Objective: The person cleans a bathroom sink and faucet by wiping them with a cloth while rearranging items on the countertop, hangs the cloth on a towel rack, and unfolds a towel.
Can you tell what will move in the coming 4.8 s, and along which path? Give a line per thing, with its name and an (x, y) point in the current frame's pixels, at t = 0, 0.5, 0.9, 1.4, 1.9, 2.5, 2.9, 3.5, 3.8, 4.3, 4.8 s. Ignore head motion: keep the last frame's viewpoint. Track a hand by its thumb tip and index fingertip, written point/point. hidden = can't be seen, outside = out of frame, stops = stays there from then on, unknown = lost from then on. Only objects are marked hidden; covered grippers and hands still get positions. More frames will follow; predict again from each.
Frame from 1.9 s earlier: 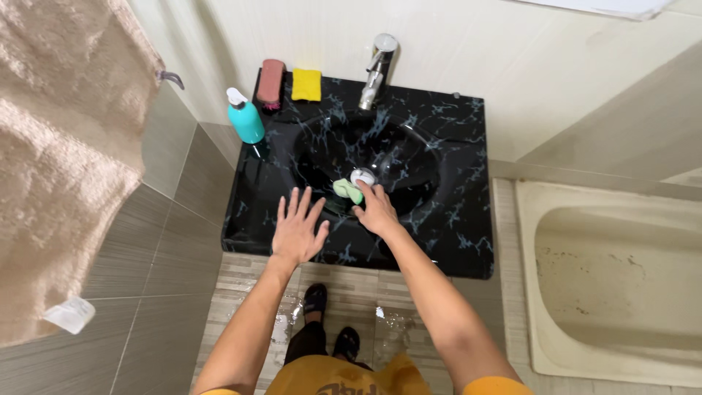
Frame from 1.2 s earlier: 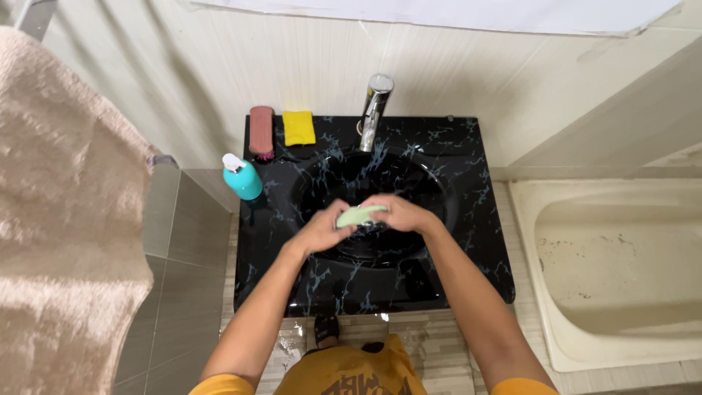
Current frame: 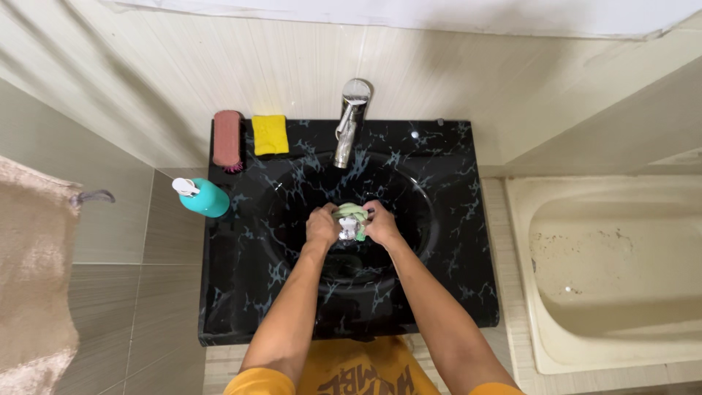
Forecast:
light green cloth: (352, 213) (343, 226) (345, 227) (354, 238) (369, 231) (384, 221) (379, 220) (369, 218) (373, 212) (374, 210) (375, 207)
left hand: (335, 221)/(337, 209) (294, 229)/(297, 214) (277, 240)/(280, 231) (281, 239)/(284, 232) (371, 254)/(366, 225) (389, 247)/(388, 230) (375, 219)/(378, 211) (359, 171)/(389, 176) (390, 169)/(395, 179) (377, 169)/(385, 156) (366, 158)/(373, 146)
right hand: (364, 224)/(364, 210) (355, 232)/(319, 222) (365, 246)/(327, 225) (342, 218)/(338, 210) (382, 225)/(377, 228) (409, 201)/(408, 202) (375, 243)/(371, 198) (371, 212)/(355, 211) (354, 204)/(363, 210) (348, 196)/(354, 188) (364, 190)/(372, 190)

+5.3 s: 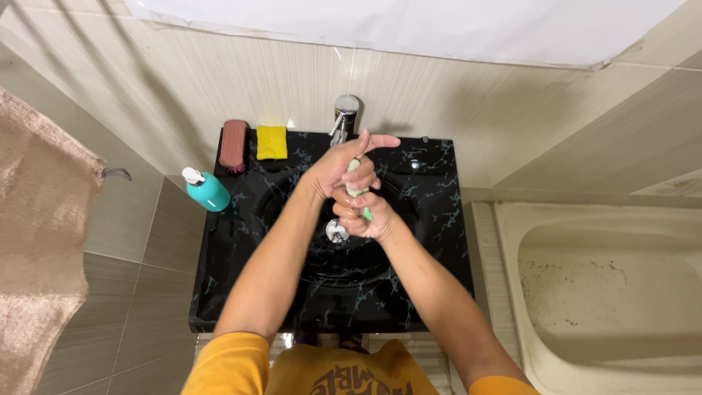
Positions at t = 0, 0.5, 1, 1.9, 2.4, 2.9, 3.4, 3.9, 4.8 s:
light green cloth: (358, 189) hidden hidden (361, 236) (364, 245) (357, 236) (353, 247) (375, 231) (367, 278)
left hand: (365, 127)/(399, 144) (354, 136)/(363, 143) (340, 155)/(351, 165) (355, 256)/(365, 233) (351, 257)/(358, 248) (355, 226)/(360, 228) (339, 223)/(345, 224) (348, 225)/(354, 227) (349, 271)/(347, 254)
right hand: (358, 201)/(357, 204) (337, 185)/(342, 181) (341, 199)/(346, 200) (369, 229)/(367, 230) (385, 215)/(379, 218) (386, 243)/(387, 237) (376, 244)/(371, 239) (407, 236)/(397, 228) (393, 269)/(384, 254)

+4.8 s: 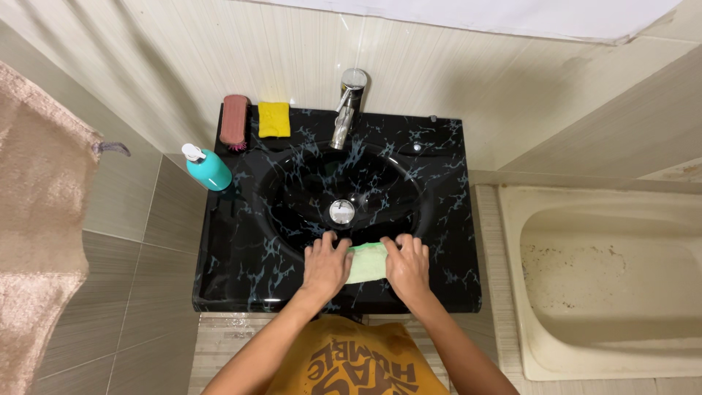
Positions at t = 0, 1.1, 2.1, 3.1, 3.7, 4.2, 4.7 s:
light green cloth: (366, 262) (282, 229) (296, 239) (325, 166) (372, 197) (310, 243) (307, 170)
left hand: (348, 255)/(346, 238) (249, 244)/(238, 219) stops
right hand: (392, 253)/(384, 238) (286, 253)/(279, 227) (300, 265)/(294, 240) (351, 181)/(326, 175) (381, 212)/(366, 198) (311, 245)/(306, 238) (316, 185)/(304, 175)

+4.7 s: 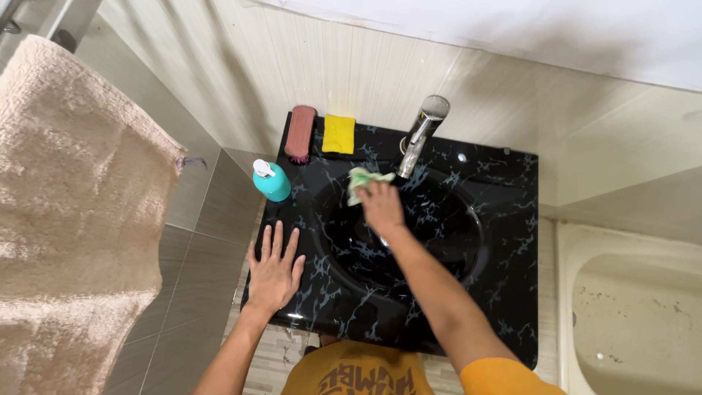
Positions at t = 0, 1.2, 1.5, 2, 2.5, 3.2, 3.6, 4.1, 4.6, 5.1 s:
light green cloth: (366, 184) (360, 203) (429, 173) (431, 160) (516, 174) (455, 153) (519, 167) (531, 205) (567, 249) (499, 182)
left hand: (301, 258)/(295, 229) (302, 255)/(295, 226) (302, 253)/(296, 227) (344, 216)/(346, 195) (344, 219)/(345, 195) (343, 220)/(346, 192) (342, 219)/(346, 191) (348, 219)/(351, 192) stops
right hand: (372, 200)/(361, 187) (371, 204)/(369, 185) (465, 170)/(465, 157) (410, 169)/(429, 145) (511, 178)/(531, 162) (430, 164)/(450, 143) (498, 167)/(526, 155) (516, 202)/(544, 199) (563, 262)/(587, 249) (501, 204)/(499, 185)

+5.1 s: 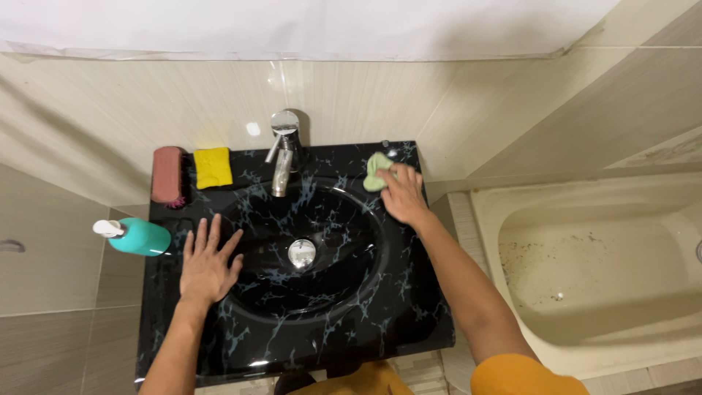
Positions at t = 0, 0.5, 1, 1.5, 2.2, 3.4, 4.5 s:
light green cloth: (378, 172) (399, 268) (347, 185) (381, 264) (303, 324) (404, 213) (451, 294)
left hand: (239, 257)/(239, 229) (238, 254)/(236, 226) (238, 256)/(236, 229) (280, 251)/(271, 233) (313, 338)/(309, 301) (425, 226)/(412, 201) (463, 349)/(460, 327)
right hand: (386, 192)/(378, 175) (402, 283)/(404, 277) (359, 204)/(340, 187) (376, 288)/(377, 256) (444, 280)/(461, 263) (449, 287)/(432, 278) (489, 292)/(470, 291)

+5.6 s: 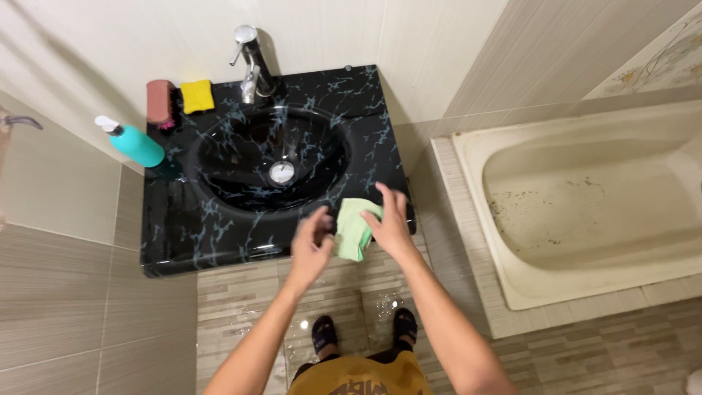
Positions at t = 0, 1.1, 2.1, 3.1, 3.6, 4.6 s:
light green cloth: (355, 227) (424, 228) (235, 283) (204, 248) (247, 235) (144, 248)
left hand: (330, 236)/(324, 208) (227, 240)/(220, 216) (205, 246)/(209, 227) (189, 241)/(172, 229) (283, 233)/(274, 207) (153, 247)/(125, 242)
right hand: (364, 210)/(376, 188) (413, 214)/(442, 226) (254, 241)/(278, 270) (252, 228)/(254, 216) (306, 218)/(312, 198) (303, 220)/(311, 199)

